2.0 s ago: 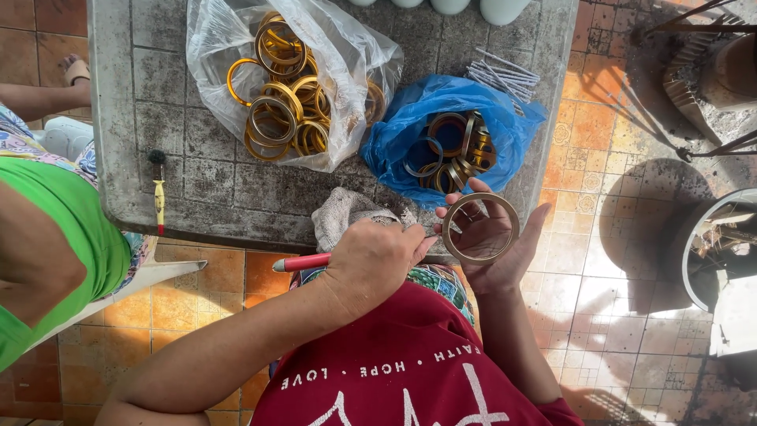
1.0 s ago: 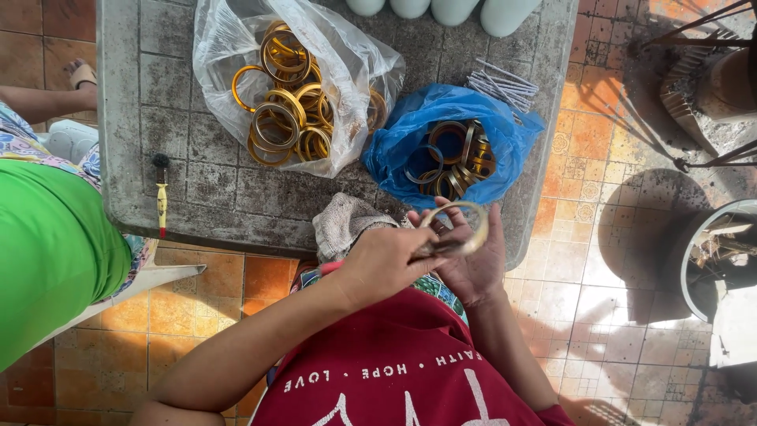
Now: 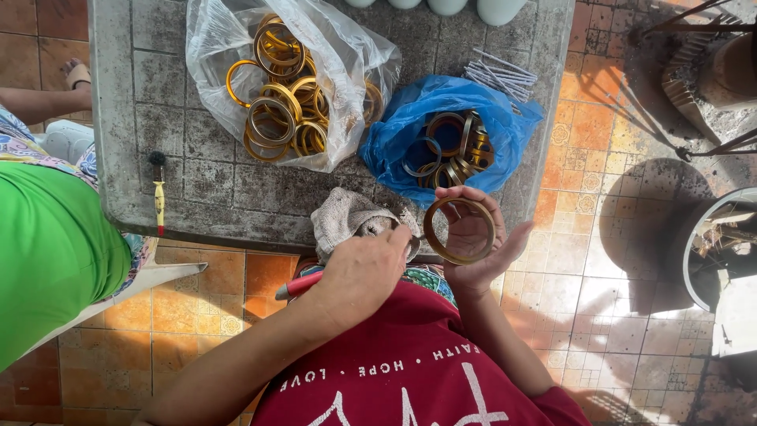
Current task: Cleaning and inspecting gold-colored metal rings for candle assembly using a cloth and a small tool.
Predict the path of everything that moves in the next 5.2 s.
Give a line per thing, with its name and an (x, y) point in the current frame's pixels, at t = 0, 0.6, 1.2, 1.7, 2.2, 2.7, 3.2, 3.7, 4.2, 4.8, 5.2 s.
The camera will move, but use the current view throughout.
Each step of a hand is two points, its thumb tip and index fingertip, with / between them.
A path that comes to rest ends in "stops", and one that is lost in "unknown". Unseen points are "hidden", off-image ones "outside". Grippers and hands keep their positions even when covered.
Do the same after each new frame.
gold metal ring: (459, 230) (437, 237) (437, 236) (425, 261) (413, 233) (380, 206) (374, 202) (397, 214) (421, 227) (424, 233) (427, 217)
red-handled knife: (331, 273) (324, 268) (311, 263) (363, 206) (319, 252) (280, 221) (252, 198) (252, 198) (260, 199) (335, 254) (377, 251)
gray cleaning cloth: (349, 218) (349, 218) (349, 218) (349, 218) (349, 218) (349, 218) (349, 218) (379, 150) (364, 226) stops
left hand: (401, 252)/(401, 245) (391, 240)/(392, 233) (404, 217)/(407, 218) (431, 230)/(437, 233) (400, 264)/(396, 225) (359, 216)/(349, 223) (353, 210)/(349, 192) (415, 242)/(404, 215) (304, 199)/(292, 178) (399, 260)/(389, 258) (422, 263)/(421, 241)
right hand: (533, 229)/(463, 191) (501, 236)/(437, 198) (507, 221)/(446, 196) (455, 206)/(409, 214) (435, 197)/(407, 221) (399, 206)/(392, 210) (381, 216)/(377, 202) (397, 224)/(403, 217) (449, 231)/(433, 223) (468, 216)/(442, 193) (421, 236)/(442, 177)

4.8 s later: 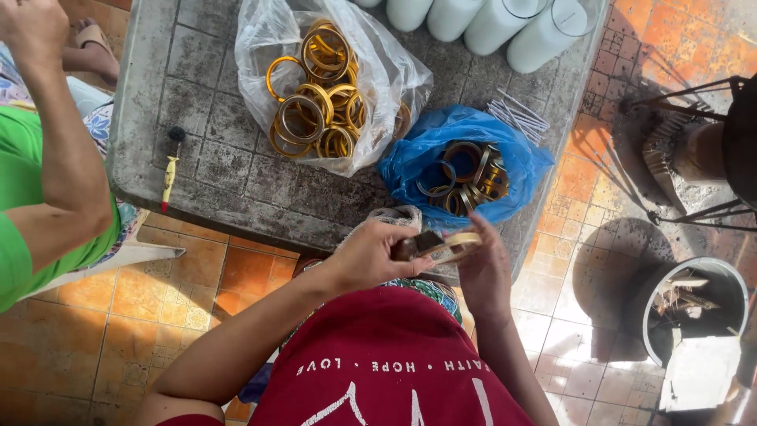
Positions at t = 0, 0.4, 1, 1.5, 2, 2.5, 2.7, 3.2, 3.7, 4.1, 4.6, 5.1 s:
gold metal ring: (453, 247) (459, 233) (447, 257) (447, 265) (442, 271) (441, 269) (443, 267) (453, 273) stops
red-handled knife: (396, 251) (436, 255) (370, 262) (362, 284) (346, 290) (348, 284) (350, 275) (352, 265) (354, 275) (354, 264) (357, 270) (359, 277)
left hand: (430, 269)/(420, 266) (451, 275)/(453, 254) (445, 264)/(430, 262) (438, 282)/(422, 289) (423, 286)/(406, 290) (428, 282)/(409, 288) (426, 273)/(407, 278) (427, 262)/(409, 266) (433, 279)/(417, 283) (431, 265)/(420, 271) (435, 275)/(421, 281) (442, 287)/(422, 289)
right hand: (494, 238)/(470, 213) (454, 250)/(471, 198) (437, 279)/(445, 219) (433, 279)/(438, 227) (425, 272)/(433, 236) (427, 271)/(432, 234) (425, 268)/(434, 234) (445, 269)/(443, 236) (437, 279)/(449, 232) (437, 283)/(447, 235) (439, 277)/(450, 234) (440, 268)/(451, 232)

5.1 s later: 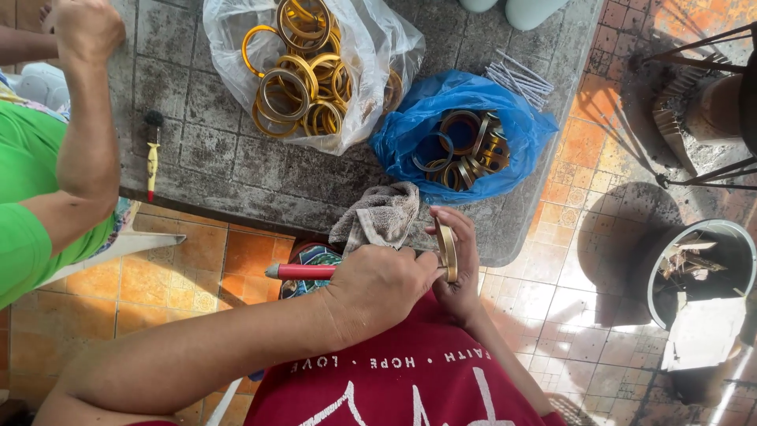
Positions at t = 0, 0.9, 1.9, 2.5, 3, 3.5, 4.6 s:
gold metal ring: (447, 252) (437, 249) (416, 234) (439, 232) (425, 253) (427, 240) (357, 175)
red-handled knife: (337, 271) (327, 227) (346, 226) (362, 229) (339, 216) (333, 265) (291, 204)
left hand: (435, 273)/(414, 276) (407, 211)/(394, 218) (399, 238)/(395, 234) (420, 237)/(426, 229) (415, 238)/(414, 230) (418, 257)/(403, 261) (341, 157)/(329, 152)
right hand: (432, 253)/(442, 215) (421, 252)/(427, 213) (412, 233)/(436, 194) (433, 219)/(431, 194) (407, 279)/(399, 223) (402, 258)/(419, 204) (382, 261)/(411, 193)

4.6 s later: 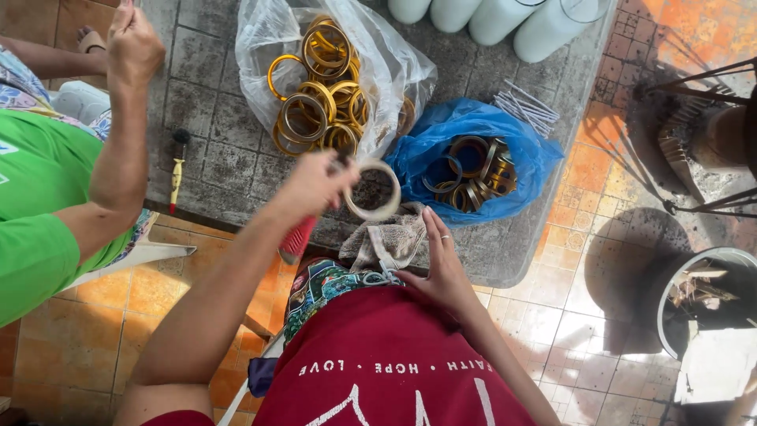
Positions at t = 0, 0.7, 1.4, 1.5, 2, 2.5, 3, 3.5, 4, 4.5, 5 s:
gold metal ring: (371, 191) (315, 66) stops
red-handled knife: (310, 215) (334, 212) (380, 227) (392, 207) (377, 235) (384, 215) (366, 240) (366, 221) (368, 239) (374, 199) (419, 170)
silver metal ring: hidden (465, 170) (464, 221) (464, 225) (454, 230) (436, 210) (429, 219) (423, 227) (419, 227) (420, 190) (547, 118)
left hand: (359, 173)/(347, 168) (355, 216)/(344, 199) (436, 232)/(443, 211) (417, 210)/(415, 196) (436, 239)/(445, 226) (418, 219)/(416, 214) (429, 244)/(421, 236) (412, 208)/(409, 198) (412, 213)/(407, 213) (422, 179)/(418, 180) (463, 142)/(464, 145)
right hand: (394, 274)/(424, 209) (486, 170)/(488, 163) (511, 202)/(464, 175) (509, 205)/(463, 181) (477, 206)/(438, 198) (461, 214)/(434, 214) (484, 207)/(433, 194) (443, 226)/(429, 196) (442, 214)/(423, 199) (425, 195)/(426, 156) (526, 129)/(566, 95)

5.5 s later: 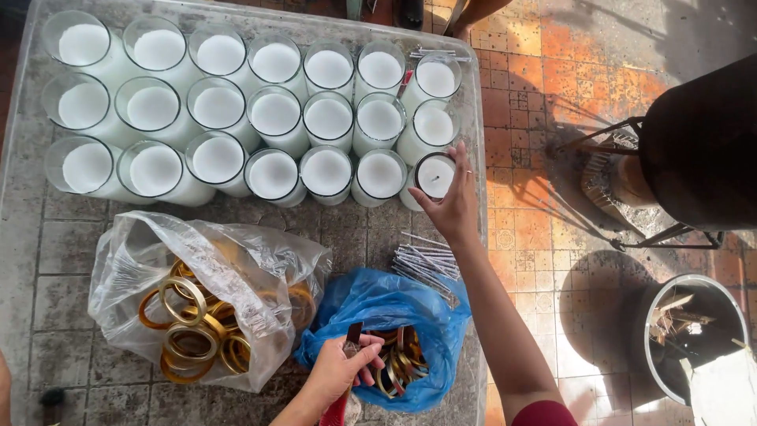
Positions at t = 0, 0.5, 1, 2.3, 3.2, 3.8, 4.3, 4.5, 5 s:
red-handled knife: (343, 376) (344, 366) (343, 365) (342, 368) (331, 377) (323, 392) stops
left hand: (378, 346)/(382, 346) (378, 334)/(378, 339) (376, 333)/(374, 337) (376, 335)/(374, 339) (364, 339)/(366, 344) (356, 355)/(358, 358) (355, 359)/(356, 361) (356, 358)/(359, 358) (354, 348)/(354, 356)
right hand: (409, 190)/(462, 143) (407, 180)/(438, 147) (397, 186)/(428, 142) (409, 178)/(411, 146) (414, 198)/(410, 179) (413, 191)/(447, 152) (412, 194)/(450, 150) (411, 191)/(441, 147) (406, 187)/(412, 146)

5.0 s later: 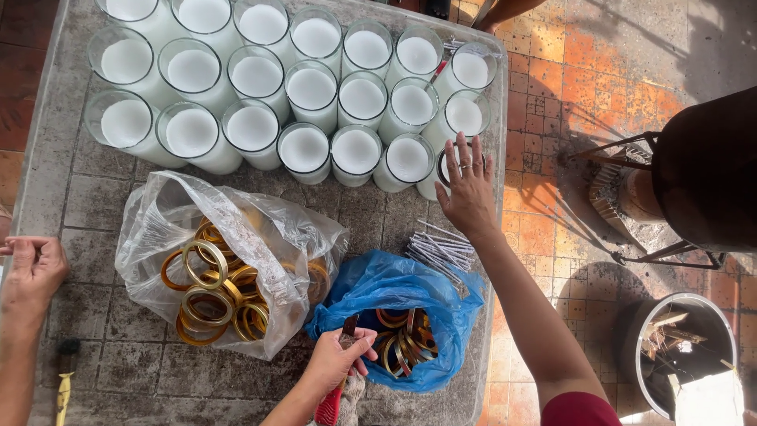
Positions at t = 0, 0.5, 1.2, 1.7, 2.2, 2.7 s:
silver metal ring: (459, 167) (458, 166) (457, 168) (462, 166) (462, 165) (504, 181)
white candle in glass: (444, 178) (444, 178) (444, 178) (444, 178) (453, 174) (463, 197)
right hand: (435, 183)/(447, 143) (427, 185)/(449, 143) (432, 184)/(444, 142) (443, 186)/(512, 138) (437, 183)/(479, 146) (502, 191)/(517, 164)

